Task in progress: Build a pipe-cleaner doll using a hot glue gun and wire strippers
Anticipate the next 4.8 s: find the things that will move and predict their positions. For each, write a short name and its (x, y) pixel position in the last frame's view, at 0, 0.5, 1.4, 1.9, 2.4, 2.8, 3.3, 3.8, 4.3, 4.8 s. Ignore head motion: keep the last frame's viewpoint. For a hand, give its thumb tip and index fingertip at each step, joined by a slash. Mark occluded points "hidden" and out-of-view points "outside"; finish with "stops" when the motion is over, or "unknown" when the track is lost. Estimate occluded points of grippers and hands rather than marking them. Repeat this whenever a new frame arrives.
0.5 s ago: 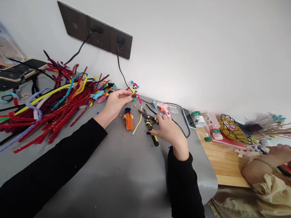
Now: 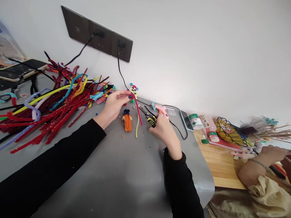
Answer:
pink pipe cleaner: (137, 106) (134, 103) (133, 97) (132, 101) (126, 97) (129, 98) (132, 98) (133, 98) stops
yellow and black wire strippers: (151, 120) (149, 112) (162, 105) (143, 106) (134, 111) (133, 112) (134, 111) (135, 112) (135, 113) (138, 113)
left hand: (133, 98)/(130, 94) (131, 97)/(130, 95) (123, 92)/(123, 91) (125, 95)/(126, 94) (119, 91)/(119, 91) (122, 91)/(121, 90) (125, 92)/(124, 92) stops
right hand: (153, 128)/(154, 121) (147, 119)/(150, 112) (169, 113)/(169, 108) (144, 107)/(143, 112) (134, 113)/(132, 116) (130, 113)/(131, 117) (129, 111)/(130, 114) (129, 111)/(130, 114) (130, 113)/(131, 114) (132, 115)/(135, 116)

